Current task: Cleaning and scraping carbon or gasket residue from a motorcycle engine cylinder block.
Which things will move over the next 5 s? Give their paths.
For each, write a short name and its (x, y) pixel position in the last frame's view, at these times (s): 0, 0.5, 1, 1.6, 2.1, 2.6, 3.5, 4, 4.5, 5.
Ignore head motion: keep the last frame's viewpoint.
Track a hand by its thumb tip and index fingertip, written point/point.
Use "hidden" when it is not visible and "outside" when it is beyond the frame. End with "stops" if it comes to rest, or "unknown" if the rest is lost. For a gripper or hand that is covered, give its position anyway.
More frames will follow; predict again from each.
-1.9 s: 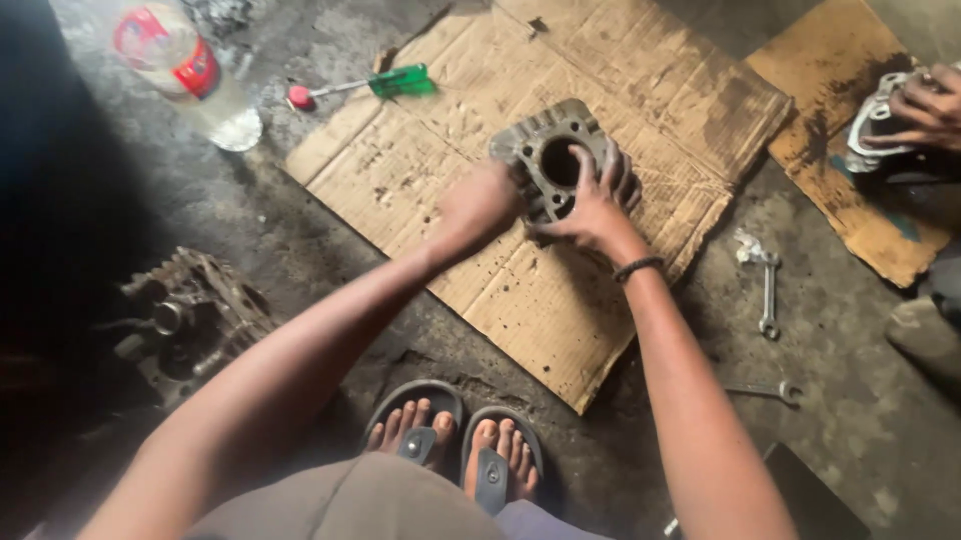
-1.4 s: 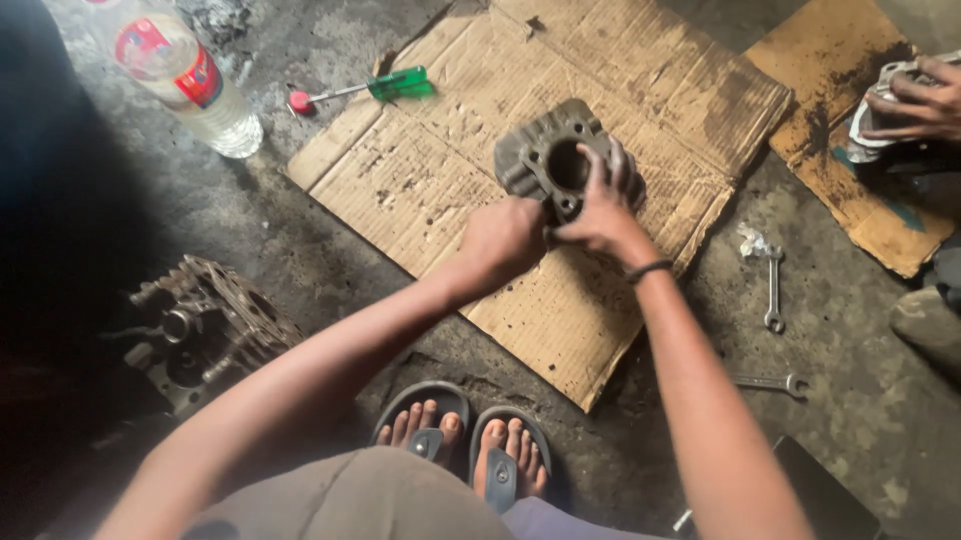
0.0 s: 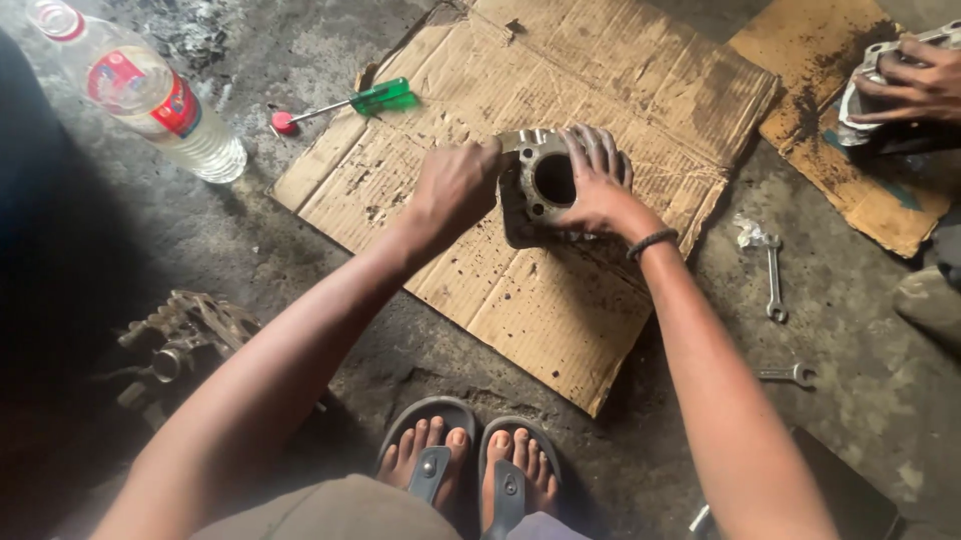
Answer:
flat metal scraper blade: (506, 159) (497, 165) (504, 178) (498, 180) (479, 191) (497, 186) (350, 210) (315, 228) (317, 183) (314, 194)
left hand: (481, 157)/(482, 153) (495, 168)/(480, 188) (483, 180)/(481, 186) (487, 179)/(475, 197) (493, 190)/(467, 212) (501, 200)/(488, 204) (350, 205)/(341, 203) (306, 214)/(278, 198) (306, 185)/(315, 192) (317, 183)/(316, 211)

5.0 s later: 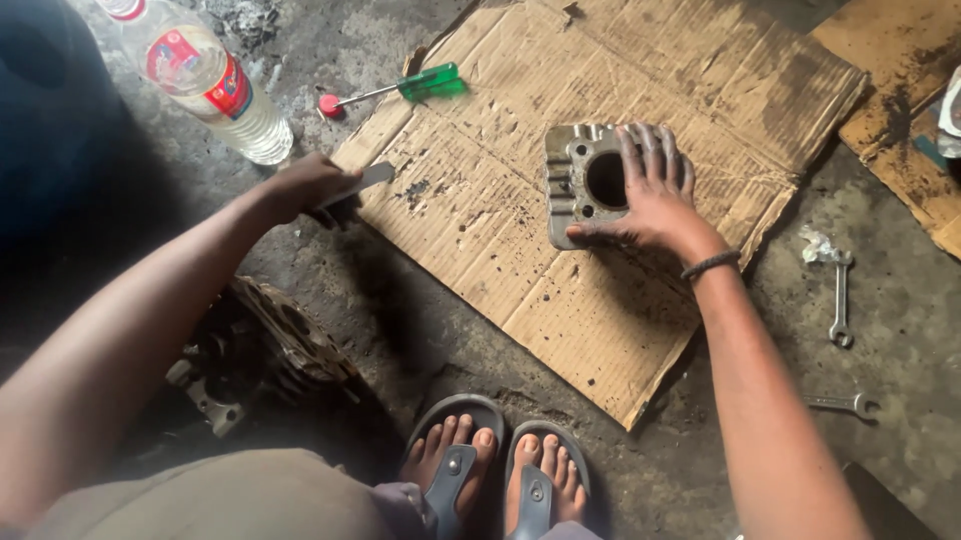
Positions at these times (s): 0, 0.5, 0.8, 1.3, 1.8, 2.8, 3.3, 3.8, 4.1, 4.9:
flat metal scraper blade: (357, 185) (356, 180) (457, 117) (564, 187) (556, 220) (557, 177) (555, 185) (543, 180) (537, 176) (559, 170)
left hand: (361, 174)/(359, 201) (339, 200)/(348, 193) (436, 130)/(443, 124) (537, 185)/(539, 179) (524, 213)/(528, 222) (544, 186)/(542, 188) (554, 192)/(518, 215) (574, 204)/(547, 191) (546, 186)/(511, 217) (547, 174)/(542, 188)

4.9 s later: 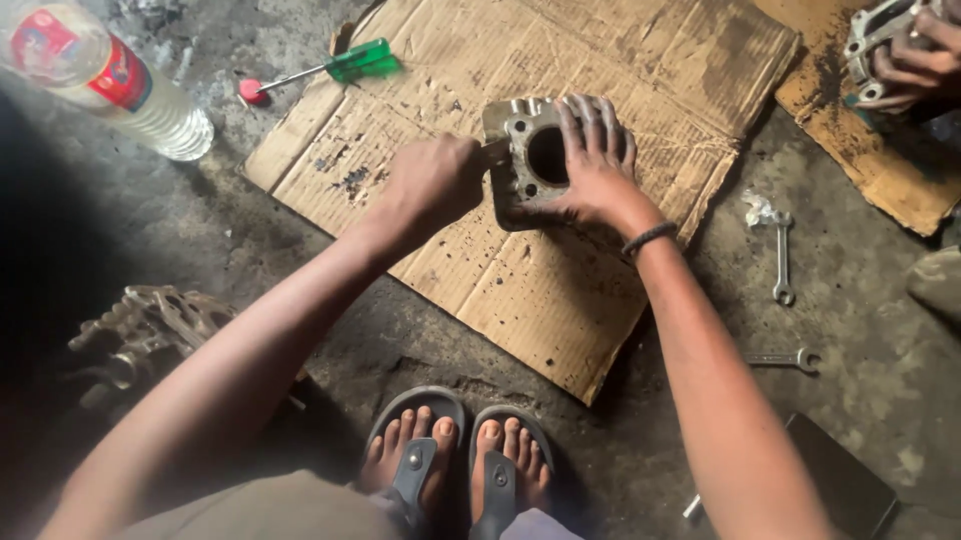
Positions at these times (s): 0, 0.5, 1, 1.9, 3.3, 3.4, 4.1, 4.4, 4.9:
finned metal engine cylinder block: (551, 162) (554, 163) (552, 161) (559, 154) (567, 184) (565, 181) (564, 171) (553, 173) (560, 182)
flat metal scraper blade: (494, 153) (478, 119) (460, 81) (490, 207) (481, 137) (490, 153) (428, 170) (428, 172) (446, 177)
left hand: (482, 158)/(479, 173) (491, 193)/(477, 204) (429, 94)/(456, 86) (462, 205)/(470, 210) (458, 148)/(461, 157) (468, 160)/(477, 162) (448, 167)/(421, 176) (449, 167)/(425, 149) (432, 172)/(443, 176)
right hand: (525, 221)/(568, 99) (522, 223)/(566, 101) (531, 218)/(562, 102) (487, 217)/(565, 115) (555, 250)/(602, 140) (552, 249)/(597, 139) (500, 162)/(505, 130) (497, 157)/(484, 148) (501, 152)/(503, 146)

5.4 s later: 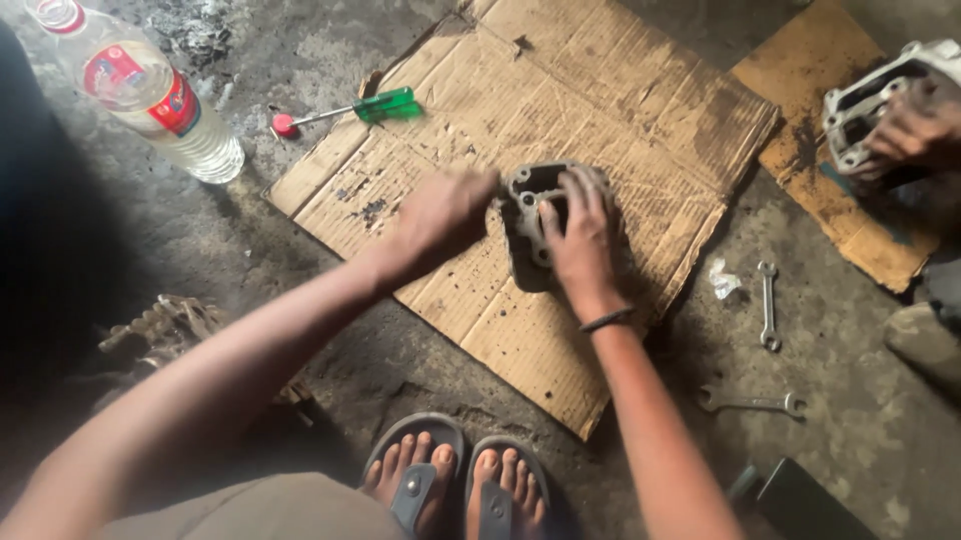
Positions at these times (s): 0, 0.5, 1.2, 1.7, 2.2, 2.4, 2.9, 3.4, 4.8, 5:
flat metal scraper blade: (500, 192) (496, 183) (490, 169) (488, 168) (500, 185) (500, 178) (502, 177) (453, 142) (532, 215) (490, 190)
left hand: (484, 196)/(483, 198) (489, 207)/(495, 191) (477, 181)/(484, 170) (482, 168)/(493, 169) (482, 186)/(495, 182) (489, 179)/(503, 179) (487, 186)/(494, 190) (459, 140)/(456, 155) (531, 206)/(514, 213) (502, 192)/(490, 207)
right hand: (544, 208)/(564, 176) (561, 204)/(567, 179) (568, 210)/(567, 174) (554, 202)/(567, 173) (562, 214)/(569, 168) stops

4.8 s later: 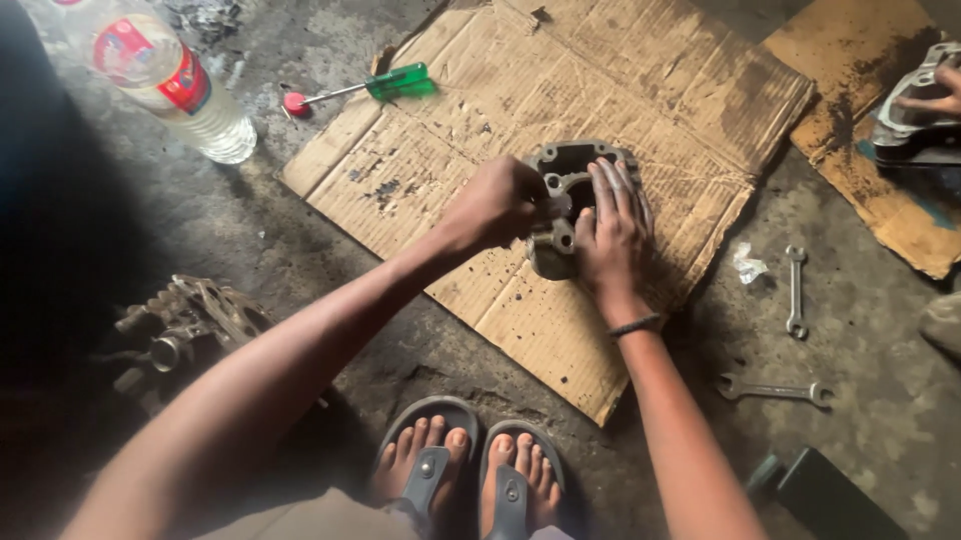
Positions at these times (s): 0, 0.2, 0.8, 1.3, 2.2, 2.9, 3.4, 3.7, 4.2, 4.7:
finned metal engine cylinder block: (586, 206) (580, 206) (581, 205) (579, 205) (580, 201) (640, 203) (605, 186) (601, 203) (591, 193) (593, 204)
flat metal scraper blade: (551, 207) (507, 181) (506, 179) (506, 177) (463, 182) (460, 175) (484, 211) (472, 154) hidden hidden
screwdriver with translucent green handle: (377, 83) (377, 83) (377, 83) (377, 83) (377, 83) (377, 83) (377, 83) (377, 83) (384, 63) outside
left hand: (550, 198)/(532, 205) (520, 183)/(507, 198) (551, 231)/(556, 227) (507, 175)/(505, 187) (481, 178)/(461, 195) (473, 175)/(459, 192) (480, 223)/(485, 212) (467, 184)/(464, 161) (383, 56)/(376, 55) outside
right hand: (584, 210)/(596, 161) (585, 208)/(593, 165) (591, 208)/(594, 165) (598, 216)/(595, 163) (490, 233)/(544, 158) (673, 180)/(698, 166) (659, 198)/(671, 188) (607, 113)/(625, 92) (621, 104)/(628, 88) (638, 118)/(630, 115)

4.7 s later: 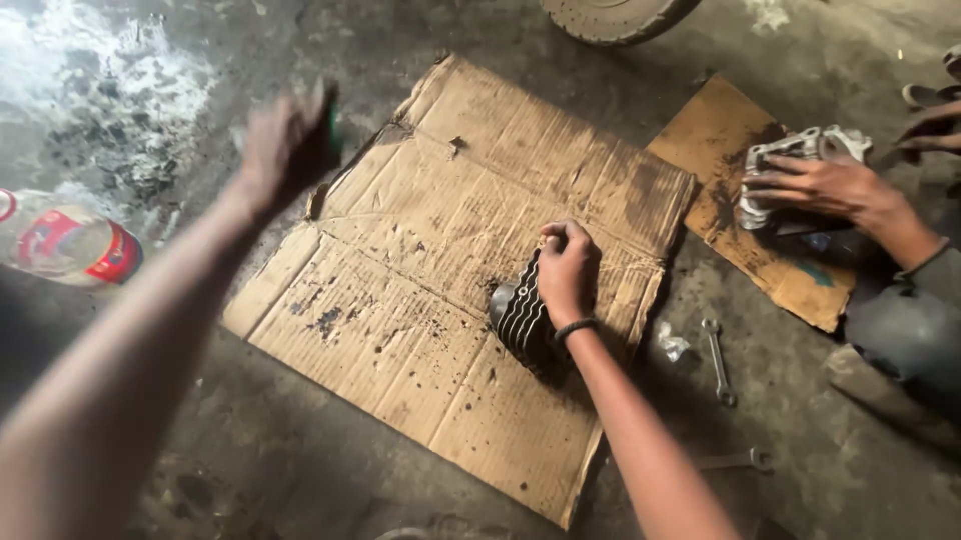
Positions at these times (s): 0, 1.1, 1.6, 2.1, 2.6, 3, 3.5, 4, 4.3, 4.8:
finned metal engine cylinder block: (529, 309) (534, 318) (534, 318) (534, 318) (534, 318) (534, 318) (551, 288) (544, 294) stops
flat metal scraper blade: hidden (386, 81) (443, 254) (422, 267) (398, 293) (404, 255) (441, 261) (492, 270) (475, 288) (492, 268)
screwdriver with translucent green handle: (330, 127) (480, 119) hidden hidden hidden hidden (481, 110) (468, 162) (474, 162) (471, 175)
left hand: (349, 137)/(319, 98) (424, 76)/(419, 104) (446, 271)/(451, 273) (421, 282)/(421, 281) (390, 306)/(391, 311) (393, 271)/(395, 262) (503, 269)/(503, 265) (478, 273)/(485, 273) (458, 327)/(478, 316) (461, 284)/(476, 279)
right hand: (554, 234)/(547, 232) (555, 162)/(544, 177) outside outside outside outside (527, 146)/(530, 172) (519, 181)/(522, 203) stops

